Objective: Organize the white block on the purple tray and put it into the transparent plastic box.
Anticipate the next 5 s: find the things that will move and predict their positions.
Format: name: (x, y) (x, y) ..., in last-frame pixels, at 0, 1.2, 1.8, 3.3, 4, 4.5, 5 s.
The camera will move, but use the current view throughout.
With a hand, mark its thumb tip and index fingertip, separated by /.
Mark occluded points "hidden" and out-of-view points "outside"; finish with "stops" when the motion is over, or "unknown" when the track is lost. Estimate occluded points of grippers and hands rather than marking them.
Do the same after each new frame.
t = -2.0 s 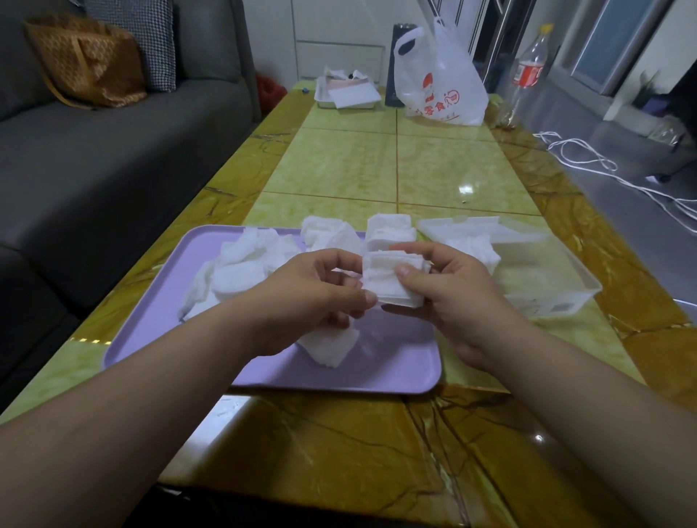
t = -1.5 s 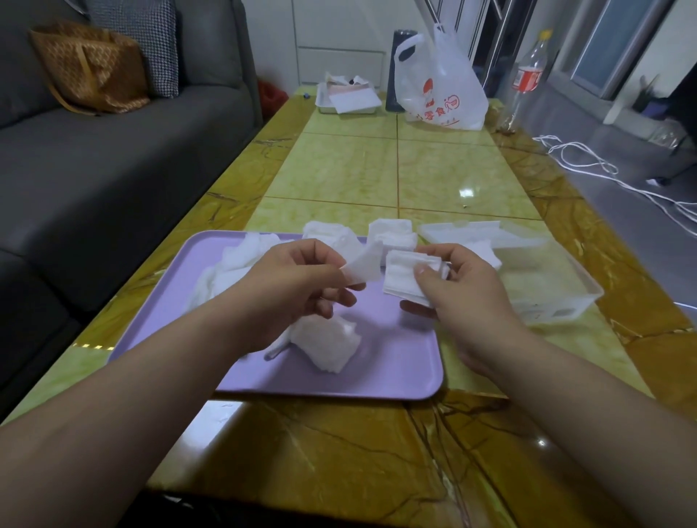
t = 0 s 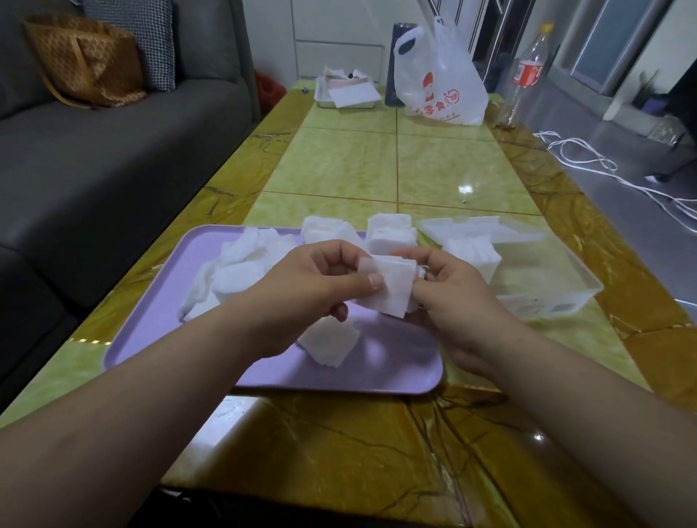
stack of white cotton pads: (389, 285) (391, 287) (385, 284) (530, 247) (482, 257) (502, 259) (502, 259)
left hand: (373, 285)/(371, 278) (374, 292)/(367, 281) (381, 289)/(363, 264) (479, 269)/(475, 256) (479, 269)/(473, 255) (334, 268)/(331, 247) (332, 280)/(321, 268)
right hand: (389, 285)/(388, 259) (419, 271)/(396, 251) (398, 306)/(376, 258) (534, 249)/(544, 248) (500, 266)/(496, 257) (426, 268)/(410, 249) (341, 348)/(331, 323)

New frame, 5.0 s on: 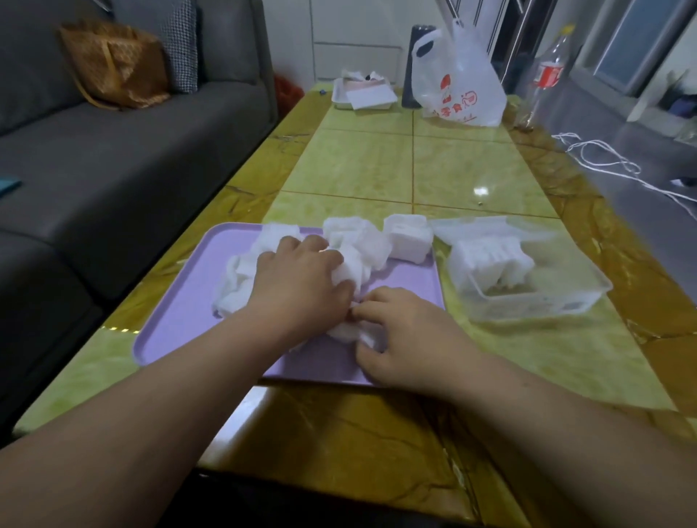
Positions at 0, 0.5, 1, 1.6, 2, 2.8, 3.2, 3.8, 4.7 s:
stack of white cotton pads: (354, 332) (382, 330) (393, 304) (396, 297) (389, 299) (392, 291) (395, 285) (390, 293) (412, 278)
left hand: (348, 278)/(337, 266) (342, 285)/(341, 272) (336, 256)/(351, 237) (376, 302)/(371, 279) (373, 294)/(365, 285) (379, 310)/(390, 282) (376, 307)/(374, 297) (372, 298)/(381, 292) (393, 320)/(385, 307)
right hand: (356, 343)/(346, 319) (379, 333)/(384, 310) (400, 287)/(398, 276) (409, 286)/(410, 268) (398, 281)/(388, 277) (400, 278)/(395, 278) (416, 264)/(407, 265) (396, 283)/(397, 277) (414, 271)/(414, 265)

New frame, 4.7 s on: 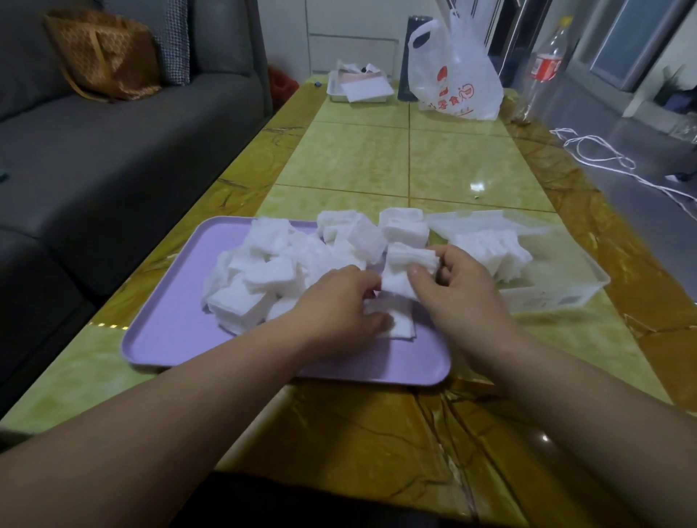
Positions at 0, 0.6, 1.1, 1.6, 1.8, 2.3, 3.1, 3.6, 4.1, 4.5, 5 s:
stack of white cotton pads: (407, 272) (379, 290) (377, 292) (382, 298) (384, 296) (439, 239) (529, 252) (497, 262) (533, 253) stops
left hand: (389, 315)/(381, 302) (365, 302)/(369, 292) (375, 295)/(366, 288) (375, 311)/(362, 300) (378, 304)/(372, 293) (429, 236)/(436, 224) (491, 261)/(488, 247) (467, 267)/(473, 251) (341, 284)/(331, 238) (338, 273)/(345, 251) (343, 281)/(347, 251)
right hand: (410, 265)/(410, 259) (392, 295)/(381, 278) (388, 290)/(377, 282) (395, 301)/(382, 270) (393, 308)/(379, 258) (442, 246)/(438, 233) (531, 240)/(537, 239) (530, 254)/(531, 254) (401, 277)/(399, 237) (377, 271)/(368, 223) (384, 243)/(369, 224)

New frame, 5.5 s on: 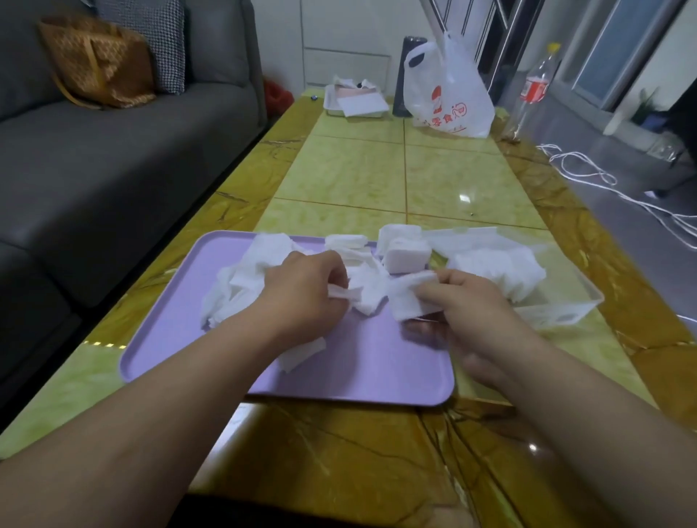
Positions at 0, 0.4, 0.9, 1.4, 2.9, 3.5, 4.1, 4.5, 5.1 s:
stack of white cotton pads: (413, 295) (397, 289) (391, 300) (392, 290) (387, 304) (392, 298) (395, 293) (401, 290) (401, 288)
left hand: (341, 297)/(342, 287) (372, 296)/(374, 276) (380, 299)/(379, 299) (388, 296)/(370, 291) (375, 311)/(372, 285) (380, 302)/(366, 278) (395, 298)/(369, 290) (392, 295)/(378, 291) (381, 289)/(373, 296)
right hand: (416, 299)/(408, 289) (407, 292)/(397, 276) (393, 308)/(378, 290) (387, 306)/(382, 293) (395, 304)/(379, 292) (400, 306)/(387, 287) (396, 300)/(389, 284) (399, 299)/(390, 281) (400, 299)/(398, 275)

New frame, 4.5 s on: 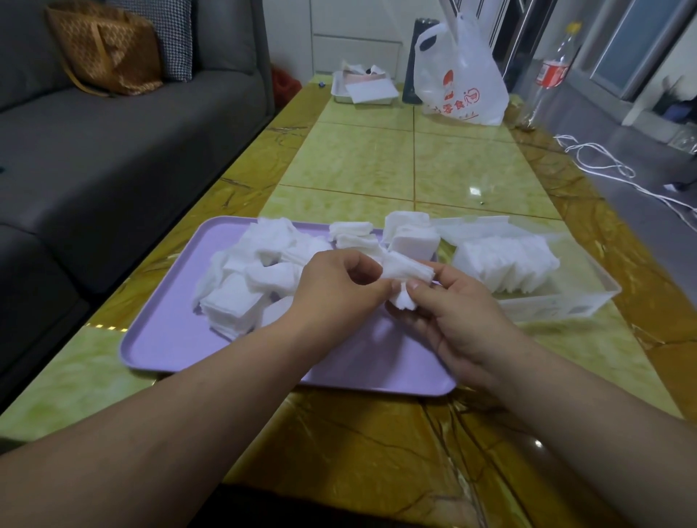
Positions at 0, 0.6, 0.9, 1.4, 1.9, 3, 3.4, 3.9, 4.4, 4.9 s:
stack of white cotton pads: (406, 278) (407, 275) (406, 275) (406, 280) (398, 285) (379, 287) (410, 270) (399, 300) stops
left hand: (397, 282)/(382, 278) (385, 276)/(378, 283) (385, 273)/(372, 278) (386, 281)/(375, 279) (394, 295)/(386, 280) (288, 270)/(295, 270) (359, 263)/(366, 246) (385, 296)/(385, 275) (383, 298)/(375, 285) (390, 312)/(382, 301)
right hand: (404, 287)/(396, 269) (405, 287)/(404, 262) (403, 288)/(401, 263) (411, 289)/(399, 262) (398, 305)/(392, 278) (384, 290)/(372, 263) (410, 278)/(399, 260) (411, 297)/(398, 282) (406, 314)/(385, 287) (412, 313)/(396, 287)

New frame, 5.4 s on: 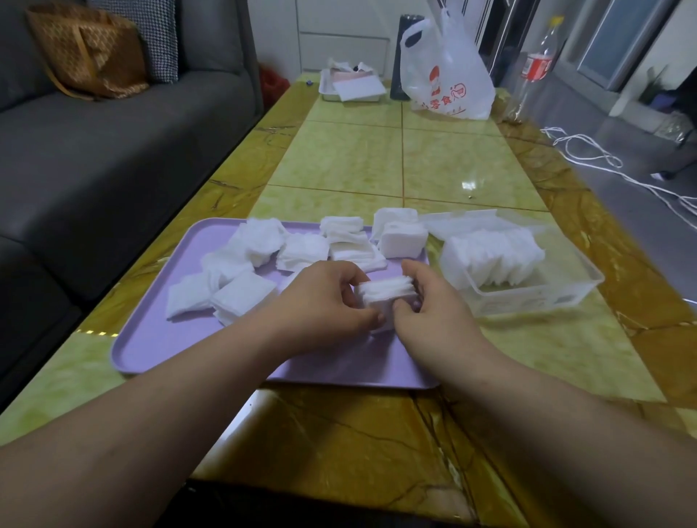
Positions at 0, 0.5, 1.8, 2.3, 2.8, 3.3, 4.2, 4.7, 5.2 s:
stack of white cotton pads: (387, 297) (378, 296) (377, 296) (372, 305) (371, 305) (375, 306) (383, 299) (422, 257) (596, 219)
left hand: (382, 314)/(372, 299) (380, 318)/(372, 300) (340, 322)/(325, 316) (355, 317)/(358, 298) (362, 306)/(354, 298) (363, 317)/(361, 301) (384, 322)/(372, 313) (410, 269)/(410, 252) (502, 270)/(507, 249)
right hand: (401, 302)/(403, 258) (392, 321)/(402, 264) (380, 299)/(379, 278) (391, 307)/(370, 285) (381, 334)/(364, 286) (393, 313)/(370, 286) (385, 333)/(377, 243) (422, 265)/(426, 244) (591, 222)/(592, 211)

